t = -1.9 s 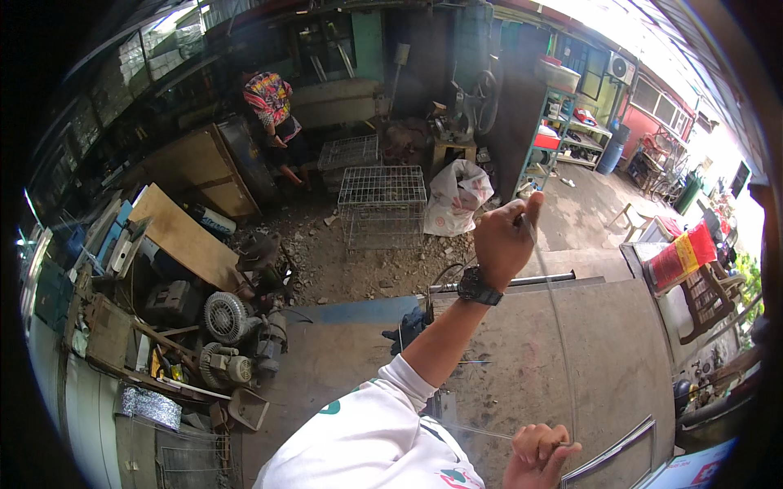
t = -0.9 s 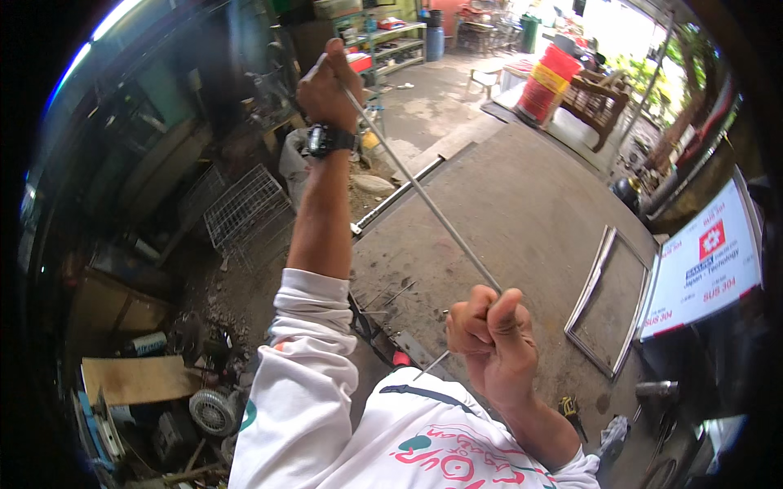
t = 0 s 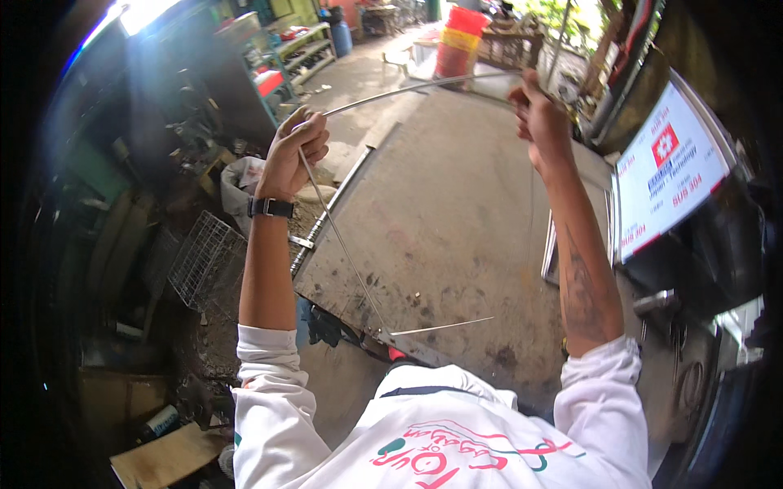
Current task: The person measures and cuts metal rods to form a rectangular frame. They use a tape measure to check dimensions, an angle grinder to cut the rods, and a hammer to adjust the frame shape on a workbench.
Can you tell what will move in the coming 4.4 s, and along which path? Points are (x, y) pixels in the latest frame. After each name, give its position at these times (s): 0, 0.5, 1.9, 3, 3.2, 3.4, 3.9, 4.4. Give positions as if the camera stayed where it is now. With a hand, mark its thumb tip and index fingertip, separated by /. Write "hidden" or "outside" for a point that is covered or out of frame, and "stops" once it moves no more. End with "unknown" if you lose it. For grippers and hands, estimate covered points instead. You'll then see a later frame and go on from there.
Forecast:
rectangular bent metal rod frame: (434, 202) (419, 250) (397, 259) (435, 271) (436, 269) (438, 269) (435, 273) (436, 276)
left hand: (316, 112)/(309, 129) (363, 168)/(357, 182) (344, 166)/(341, 175) (410, 279)/(406, 263) (448, 306)/(452, 291) (463, 317)/(471, 303) (445, 319)/(449, 300) (372, 340)/(369, 340)
right hand: (527, 70)/(507, 97) (478, 215)/(473, 225) (480, 188)/(474, 211) (487, 320)/(488, 318) (472, 330)/(474, 323) (468, 335)/(469, 318) (485, 344)/(483, 329) (486, 368)/(486, 371)

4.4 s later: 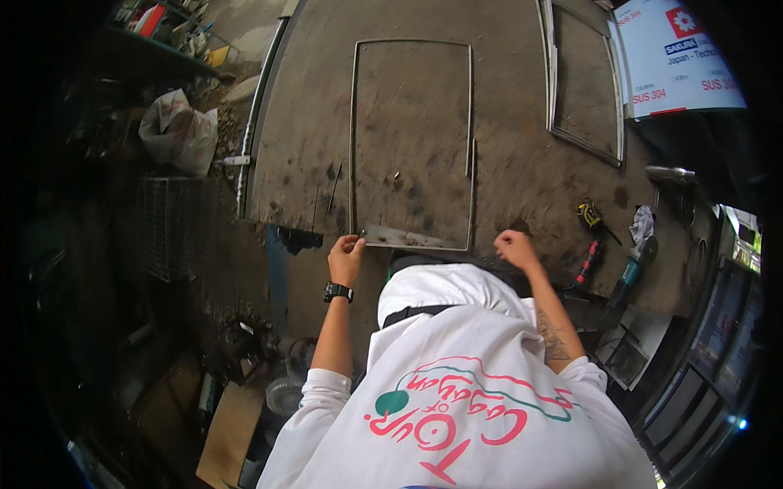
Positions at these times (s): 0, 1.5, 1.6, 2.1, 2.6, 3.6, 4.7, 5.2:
yellow and black tape measure: (590, 214) (553, 198) (503, 212) (381, 211) (362, 221) (314, 249) (351, 289) (348, 285)
left hand: (358, 240)/(355, 240) (462, 242)/(453, 221) (474, 231)/(465, 212) (406, 229)/(400, 211) (393, 242)/(391, 219) (349, 274)/(354, 280) (355, 271)/(364, 282) (348, 271)/(349, 275)
right hand: (495, 241)/(496, 243) (539, 212)/(545, 195) (506, 223)/(499, 205) (422, 193)/(428, 194) (394, 222)/(401, 224) (410, 18)/(414, 15) (424, 3)/(425, 1) (423, 2)/(424, 0)

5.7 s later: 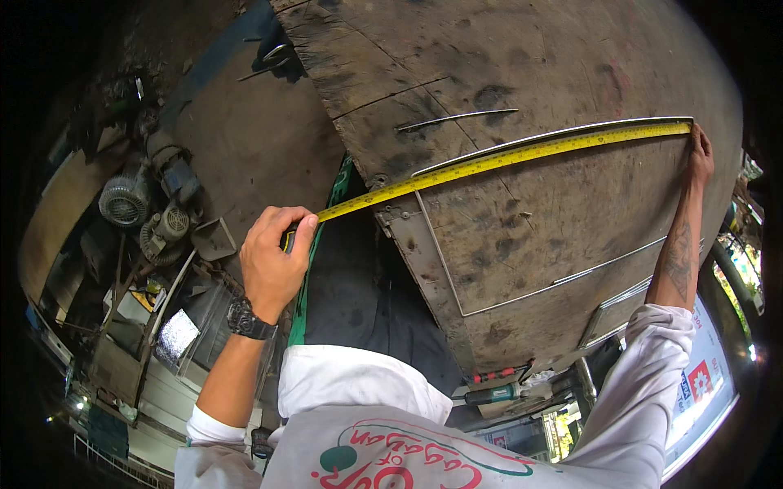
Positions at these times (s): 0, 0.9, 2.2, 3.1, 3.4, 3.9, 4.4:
rectangular bent metal rod frame: (557, 210) (557, 210) (543, 212) (539, 216) (540, 214) (540, 213) (558, 205)
yellow and black tape measure: (291, 236) (359, 313) (368, 319) (367, 319) (367, 319) (368, 320) (291, 234)
left hand: (309, 221)/(304, 218) (378, 309)/(372, 306) (381, 309)/(376, 306) unknown
right hand: (693, 124)/(693, 121) (679, 198)/(680, 196) (464, 311)/(464, 308) (461, 307)/(462, 306) (459, 307)/(461, 303) (459, 306)/(461, 304) (452, 309)/(457, 302)

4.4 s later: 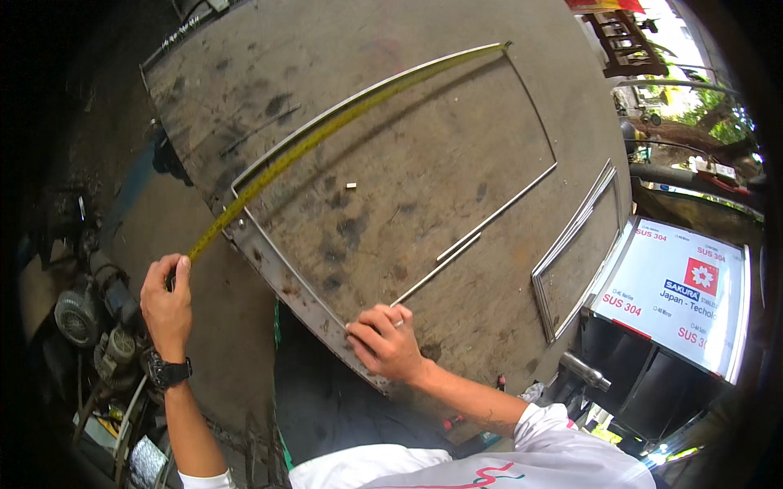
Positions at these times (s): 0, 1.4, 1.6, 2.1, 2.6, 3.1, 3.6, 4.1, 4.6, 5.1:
yellow and black tape measure: (172, 276) (169, 263) (173, 262) (184, 272) (183, 268) (182, 273) (187, 277) (186, 278) (241, 339) (264, 371)
left hand: (183, 260)/(179, 260) (177, 246)/(175, 250) (179, 245)/(177, 251) (181, 253)/(181, 257) (176, 246)/(175, 250) (177, 249)/(176, 252) (181, 256)/(177, 254) (180, 258)/(178, 256) (251, 328)/(246, 329) (280, 360)/(273, 362)
right hand: (355, 341)/(352, 327) (524, 47)/(525, 45) (515, 52)/(521, 47) (513, 48)/(516, 47) (519, 49)/(521, 48) (521, 50)/(522, 48) (525, 51)/(525, 47) (520, 50)/(521, 47) (558, 133)/(556, 131) (559, 156)/(558, 154)

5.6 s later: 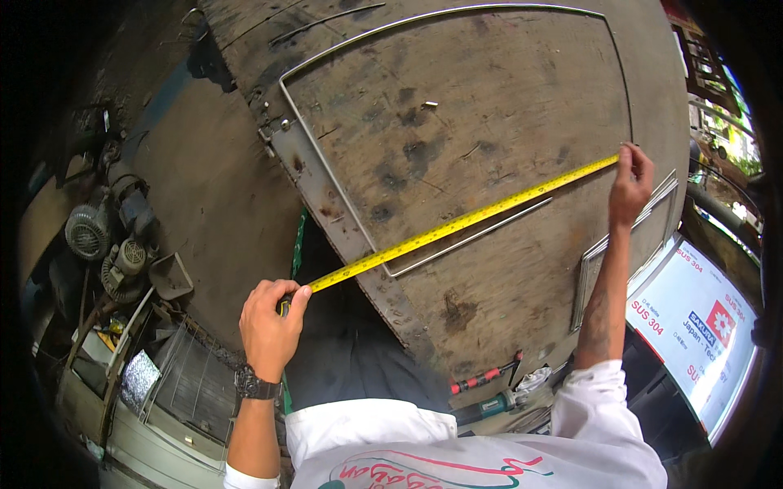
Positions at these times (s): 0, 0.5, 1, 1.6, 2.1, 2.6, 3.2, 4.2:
yellow and black tape measure: (285, 303) (285, 301) (284, 301) (288, 302) (295, 299) (296, 309) (303, 313) (301, 313)
left hand: (304, 291)/(295, 293) (304, 287)/(295, 291) (301, 288)/(292, 290) (303, 290)/(295, 293) (313, 287)/(303, 288) (314, 295)/(305, 297) stops
right hand: (619, 152)/(622, 147) (529, 216)/(533, 201) (540, 212)/(537, 201) stops

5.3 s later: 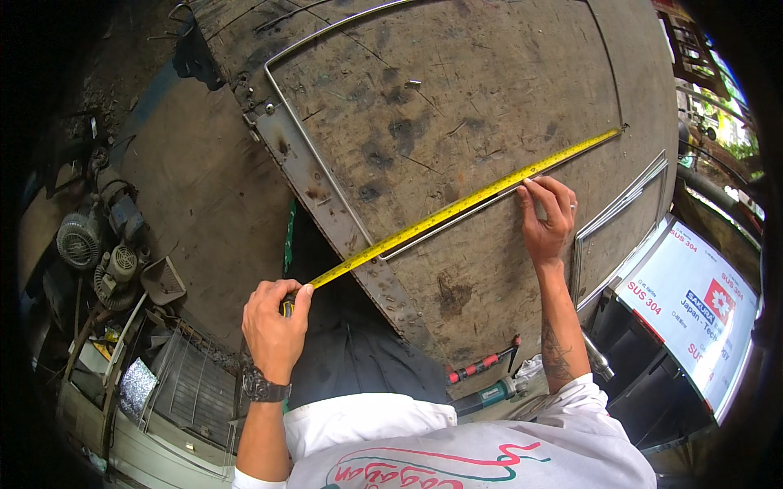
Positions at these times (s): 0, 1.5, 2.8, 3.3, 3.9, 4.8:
rectangular bent metal rod frame: (450, 108) (465, 96) (462, 96) (458, 97) stops
yellow and black tape measure: (289, 303) (286, 299) (283, 301) (282, 305) (313, 291) (351, 267)
left hand: (304, 289)/(296, 291) (304, 285)/(295, 287) (298, 287)/(289, 287) (298, 288)/(289, 290) (334, 272)/(326, 267) (371, 259)/(360, 254)

